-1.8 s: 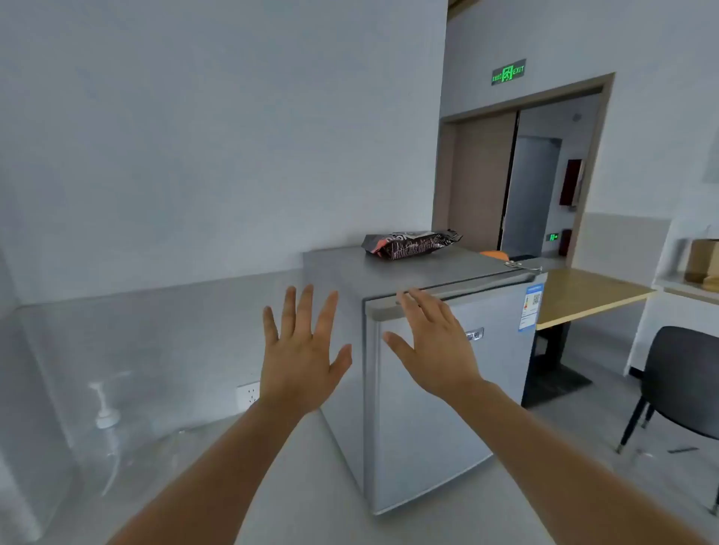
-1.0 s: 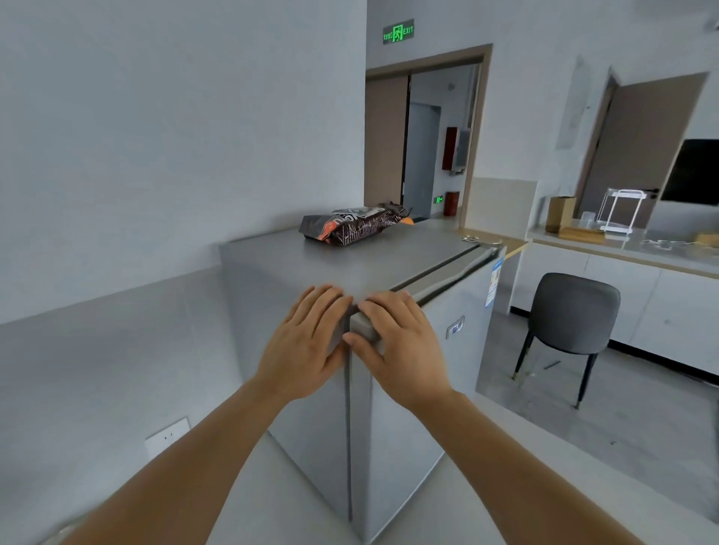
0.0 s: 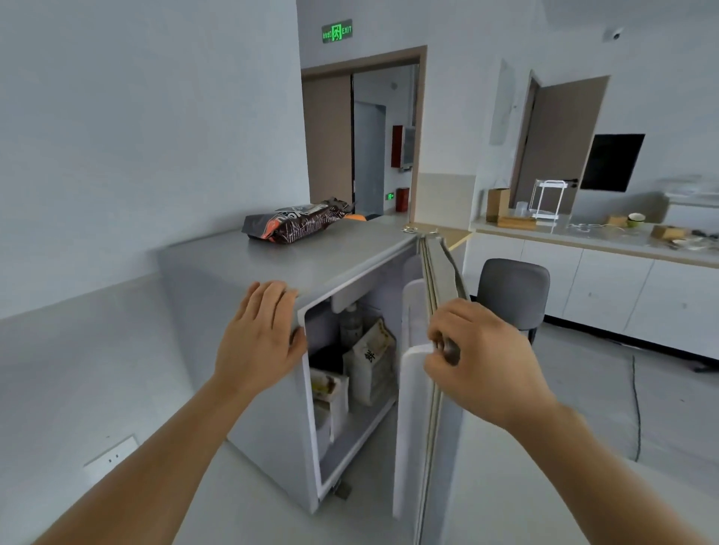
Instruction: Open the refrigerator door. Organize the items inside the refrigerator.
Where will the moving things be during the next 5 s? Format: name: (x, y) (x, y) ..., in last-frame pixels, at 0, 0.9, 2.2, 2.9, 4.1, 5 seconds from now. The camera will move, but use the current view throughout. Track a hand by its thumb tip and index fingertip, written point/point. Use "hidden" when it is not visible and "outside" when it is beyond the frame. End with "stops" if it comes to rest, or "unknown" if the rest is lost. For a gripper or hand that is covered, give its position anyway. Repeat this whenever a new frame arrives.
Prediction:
silver mini fridge door: (433, 399) (499, 383) (523, 355) (530, 358) (488, 333) (488, 333)
left hand: (295, 325)/(286, 297) (318, 328)/(305, 288) (317, 319)/(305, 282) (316, 328)/(307, 283) (358, 444)/(335, 407) (354, 430)/(331, 397)
right hand: (435, 352)/(438, 350) (538, 362)/(541, 333) (582, 329)/(583, 295) (570, 332)/(579, 296) (386, 386)/(386, 374) (386, 373)/(383, 352)

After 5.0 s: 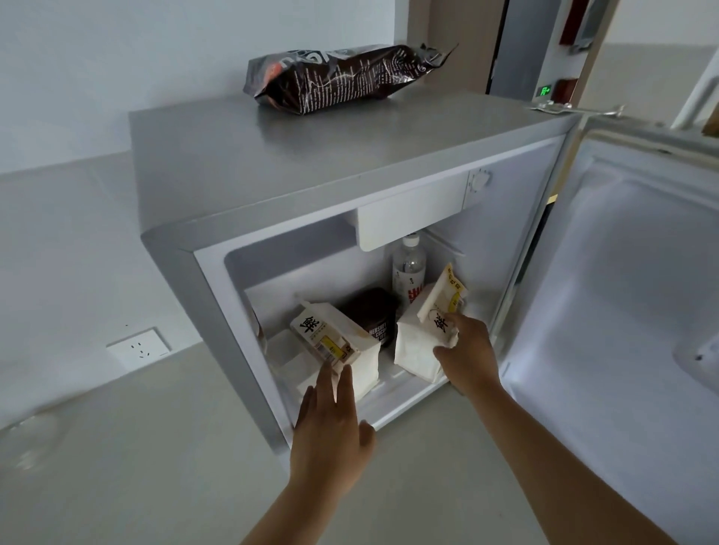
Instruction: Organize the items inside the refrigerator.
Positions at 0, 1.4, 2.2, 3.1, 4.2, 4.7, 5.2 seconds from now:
white bread bag with yellow label: (343, 349) (369, 369) (370, 368) (412, 353) (389, 384) (385, 387) (381, 390)
white bread bag with yellow label: (429, 326) (438, 306) stops
dark brown Hershey's cocoa tub: (371, 315) (371, 315) (371, 311) (422, 272) (291, 335) (301, 363) (294, 352)
white plastic divided tray: (291, 363) (291, 363) (291, 363) (350, 330) (370, 311) (372, 329) (373, 346)
left hand: (362, 422)/(344, 364) (327, 464)/(345, 433) (330, 467)/(345, 444) (361, 406)/(374, 405) (382, 370)/(391, 343) unknown
right hand: (439, 350)/(445, 317) (380, 325)/(378, 315) (388, 320)/(356, 290) (433, 299)/(445, 240) (296, 344)/(274, 303) (288, 365)/(282, 333) (335, 318)/(332, 306)

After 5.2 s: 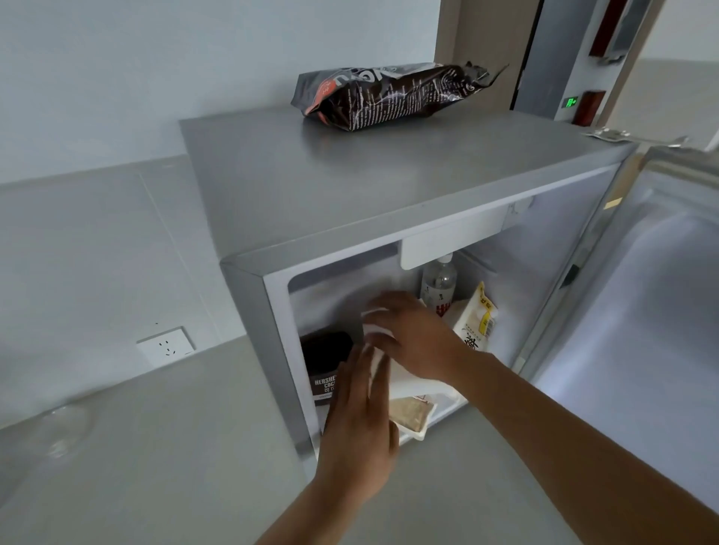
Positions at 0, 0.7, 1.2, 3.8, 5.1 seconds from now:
white bread bag with yellow label: (413, 411) (413, 411) (413, 411) (413, 411) (423, 357)
white bread bag with yellow label: (472, 323) (472, 323) (472, 323) (483, 343) (516, 365)
dark brown Hershey's cocoa tub: (326, 364) (324, 360) (327, 363) (308, 363) (308, 363)
white plastic divided tray: (402, 362) (402, 349) (409, 347) hidden hidden
left hand: (372, 417)/(379, 354) (359, 384)/(350, 341) (352, 371)/(343, 337) unknown
right hand: (369, 333)/(364, 320) (407, 378)/(401, 334) (420, 357)/(437, 327) (430, 333)/(461, 298) (395, 374)/(429, 351)

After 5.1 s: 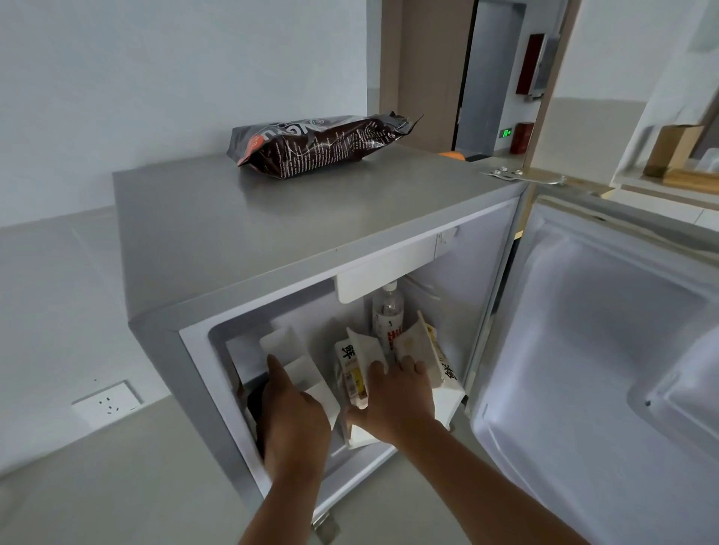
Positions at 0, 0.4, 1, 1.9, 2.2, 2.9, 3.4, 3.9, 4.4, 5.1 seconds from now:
clear water bottle with red and white label: (388, 319) (388, 319) (385, 319) (376, 318) (359, 339) (325, 364) (326, 362) (341, 381) (370, 421) (370, 421)
white plastic divided tray: hidden hidden (281, 359) (277, 369) (273, 378) (277, 370) (271, 363) (281, 387) (290, 410) (285, 365)
right hand: (348, 406)/(381, 379) (361, 346)/(376, 326) (374, 287)/(387, 291) (408, 318)/(421, 298) (378, 323)/(388, 306) (310, 340)/(321, 323) (306, 340)/(320, 315) (298, 410)/(294, 370) (280, 415)/(291, 395) (270, 332)/(280, 313)

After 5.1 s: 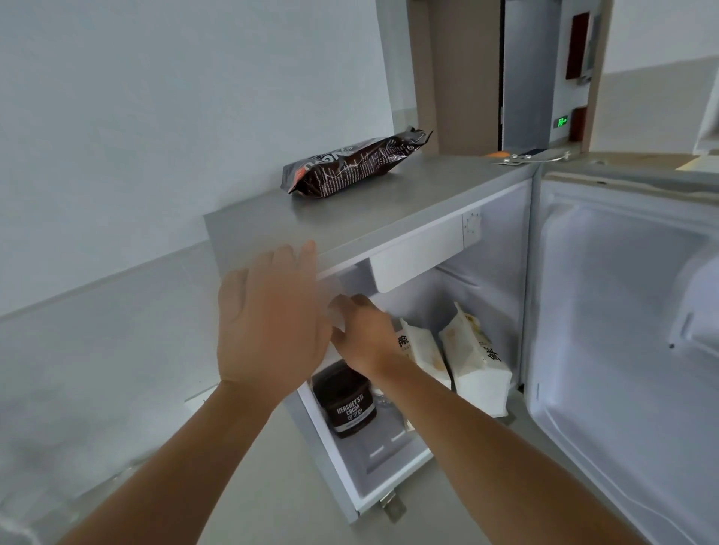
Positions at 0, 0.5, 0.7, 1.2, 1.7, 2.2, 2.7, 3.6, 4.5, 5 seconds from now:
white bread bag with yellow label: (476, 362) (476, 362) (476, 362) (476, 362) (476, 362) (476, 362) (468, 349) (457, 331) stops
white plastic divided tray: (333, 335) (328, 313) (330, 304) (332, 303) (330, 303) hidden hidden hidden hidden hidden
left hand: (302, 293)/(292, 239) (301, 296)/(299, 250) (305, 302)/(308, 248) (303, 301)/(309, 247) (302, 301)/(309, 249) (299, 303)/(311, 250) (300, 305)/(310, 250) (299, 303)/(309, 249) (299, 302)/(312, 251) (309, 312)/(310, 250)
right hand: (323, 321)/(331, 307) (313, 308)/(320, 286) (319, 316)/(333, 277) (323, 313)/(340, 287) (408, 372)/(409, 352) (417, 390)/(420, 353) (456, 384)/(489, 351) (459, 361)/(483, 340) (452, 377)/(457, 349) (417, 367)/(445, 342)

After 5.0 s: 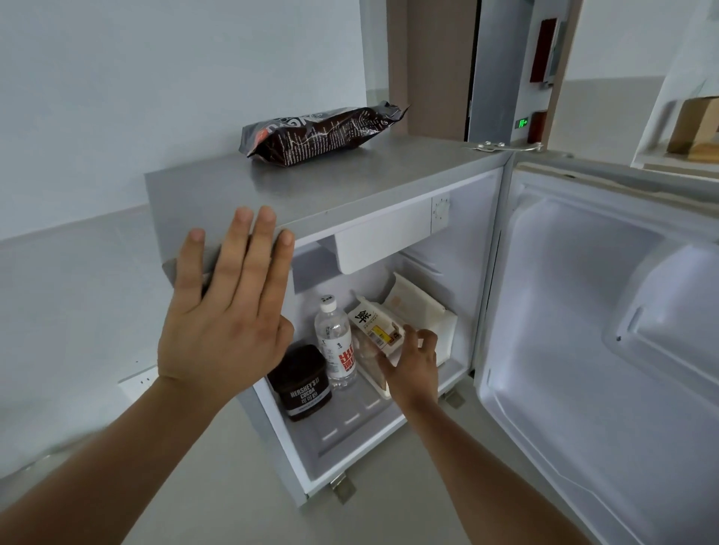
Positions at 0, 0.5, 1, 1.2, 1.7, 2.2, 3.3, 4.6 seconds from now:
right hand: (376, 351)/(404, 328) (374, 351)/(403, 333) (412, 361)/(436, 337) (406, 366)/(423, 328) (374, 364)/(425, 327) (377, 359)/(422, 328) (327, 338)/(348, 311) (303, 392)/(295, 383)

